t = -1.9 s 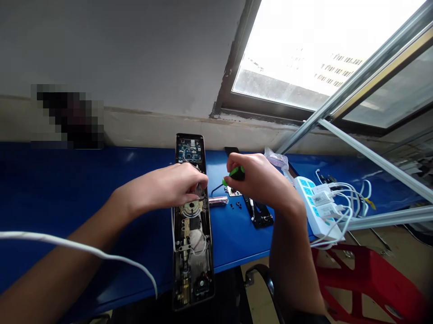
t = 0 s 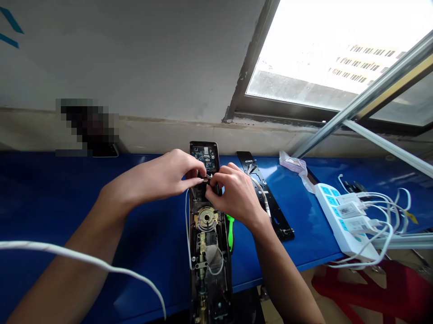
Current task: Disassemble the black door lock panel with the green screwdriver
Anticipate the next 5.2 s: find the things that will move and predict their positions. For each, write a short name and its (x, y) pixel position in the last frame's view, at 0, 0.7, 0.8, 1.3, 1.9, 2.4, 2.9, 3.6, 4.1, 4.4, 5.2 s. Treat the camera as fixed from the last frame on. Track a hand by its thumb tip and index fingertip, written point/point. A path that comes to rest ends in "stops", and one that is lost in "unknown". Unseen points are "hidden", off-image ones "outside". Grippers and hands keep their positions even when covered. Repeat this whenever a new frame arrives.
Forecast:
black plastic bracket: hidden (215, 191) (221, 188) (248, 198) (258, 224) (261, 227) stops
small copper-colored module: hidden (205, 184) (205, 184) (205, 184) (205, 184) (205, 184) (205, 184) (204, 186) (205, 184) (216, 183) (251, 180)
left hand: (201, 181)/(205, 183) (210, 171)/(210, 171) (213, 170)/(213, 171) (248, 201)/(246, 200) (255, 226)/(250, 225) (255, 223)/(252, 221) (204, 178)/(207, 180) (199, 174)/(205, 179) (199, 172)/(203, 177) (199, 173)/(202, 177) (230, 176)/(231, 178)
right hand: (210, 187)/(214, 193) (219, 191)/(221, 196) (227, 186)/(229, 191) (257, 195)/(257, 200) (264, 222)/(268, 225) (271, 216)/(275, 225) (226, 187)/(221, 192) (215, 185)/(206, 189) (216, 183)/(208, 189) (218, 185)/(213, 192) (253, 181)/(249, 181)

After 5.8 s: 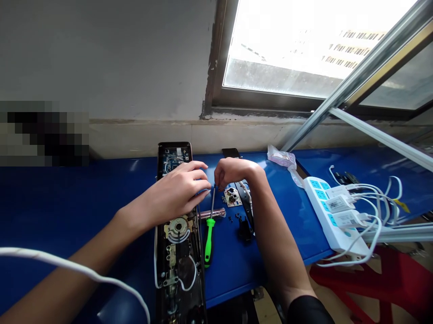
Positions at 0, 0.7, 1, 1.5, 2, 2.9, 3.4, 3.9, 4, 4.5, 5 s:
green and black screwdriver: (210, 230) (210, 230) (210, 230) (210, 230) (210, 230) (210, 230) (210, 230) (210, 230) (210, 230) (215, 222) (193, 211)
small copper-colored module: (223, 187) (220, 191) (219, 192) (219, 190) (216, 189) (211, 190) stops
left hand: (209, 192)/(209, 192) (208, 192)/(206, 193) (207, 191)/(206, 193) (207, 191)/(206, 194) (199, 182)/(201, 185) (175, 173)/(183, 175) (177, 175)/(185, 178) (171, 171)/(172, 173) (172, 174)/(170, 176) (180, 177)/(187, 173) (192, 187)/(203, 191)
right hand: (216, 189)/(216, 185) (215, 189)/(214, 184) (215, 189)/(215, 185) (215, 189)/(215, 184) (214, 184)/(215, 180) (196, 192)/(199, 189) (191, 187)/(192, 184) (194, 189)/(195, 186) (195, 187)/(195, 183) (199, 176)/(207, 166) (191, 147)/(207, 144)

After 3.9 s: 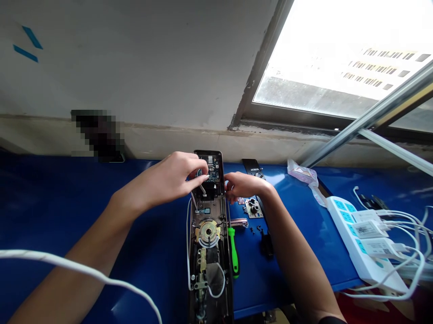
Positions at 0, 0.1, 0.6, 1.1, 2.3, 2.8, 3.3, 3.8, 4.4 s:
green and black screwdriver: (232, 238) (232, 238) (248, 231) (230, 217) (253, 150) (255, 155) (258, 156) (272, 155) (259, 156)
left hand: (208, 177)/(206, 179) (208, 180)/(204, 181) (216, 184)/(221, 180) (230, 195)/(237, 199) (202, 173)/(208, 140) (202, 177)/(210, 148) (203, 179)/(218, 153) (203, 181)/(217, 158) (215, 197)/(223, 160)
right hand: (218, 195)/(218, 192) (220, 194)/(219, 189) (232, 184)/(238, 176) (230, 157)/(241, 155) (248, 151)/(256, 140) (250, 156)/(255, 142) (252, 161)/(259, 144) (263, 150)/(277, 133) (249, 153)/(261, 135)

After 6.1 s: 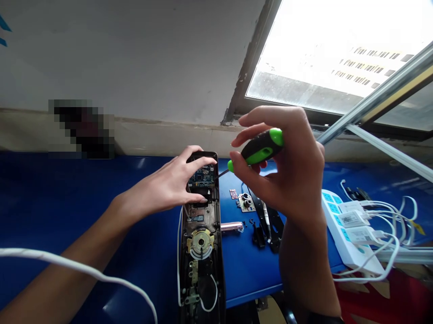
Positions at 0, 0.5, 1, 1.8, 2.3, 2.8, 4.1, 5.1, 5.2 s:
green and black screwdriver: (249, 155) (249, 154) (251, 155) (249, 158) (251, 155) (247, 156) (289, 143) (300, 179) (299, 180)
left hand: (209, 199)/(215, 164) (211, 201)/(215, 162) (209, 195)/(212, 164) (209, 193)/(215, 169) (209, 190)/(215, 170) (209, 186)/(217, 171) (214, 181)/(214, 181) (247, 199)/(242, 207) (249, 195)/(246, 204)
right hand: (240, 158)/(241, 131) (242, 159)/(243, 124) (241, 161)/(243, 118) (242, 164)/(241, 119) (243, 160)/(245, 132) (240, 159)/(246, 126) (284, 144)/(313, 111) (292, 187)/(283, 166) (291, 185)/(281, 165)

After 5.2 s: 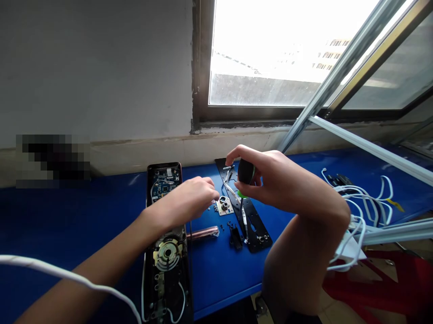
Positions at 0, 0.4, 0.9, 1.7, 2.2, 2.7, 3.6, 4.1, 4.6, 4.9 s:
green and black screwdriver: (245, 179) (211, 164) (123, 145) (122, 162) (125, 166) (111, 171) (111, 172) (113, 172) (112, 179) (119, 176)
left hand: (214, 199)/(214, 208) (157, 184)/(164, 180) (141, 182)/(150, 177) (148, 192)/(155, 189) (149, 188)/(158, 181) (148, 188)/(160, 181) (146, 190)/(157, 192) (147, 189)/(157, 192) (147, 187)/(155, 187) (150, 186)/(158, 184)
right hand: (240, 185)/(228, 167) (208, 168)/(200, 132) (124, 149)/(114, 114) (121, 168)/(107, 142) (106, 164)/(117, 155) (112, 177)/(82, 149) (110, 172)/(82, 162) (114, 175)/(79, 161) (110, 180)/(94, 180) (119, 179)/(101, 178)

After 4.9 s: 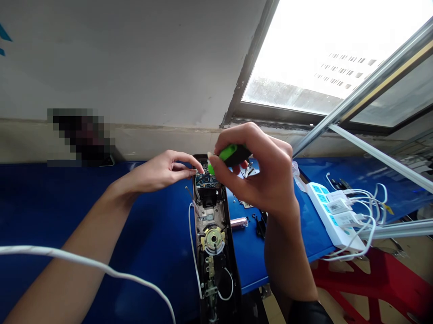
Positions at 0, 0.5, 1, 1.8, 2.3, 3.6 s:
right hand: (216, 162)/(215, 160) (212, 172)/(205, 160) (215, 165)/(212, 145) (215, 167)/(213, 130) (216, 162)/(214, 137) (221, 162)/(217, 147)

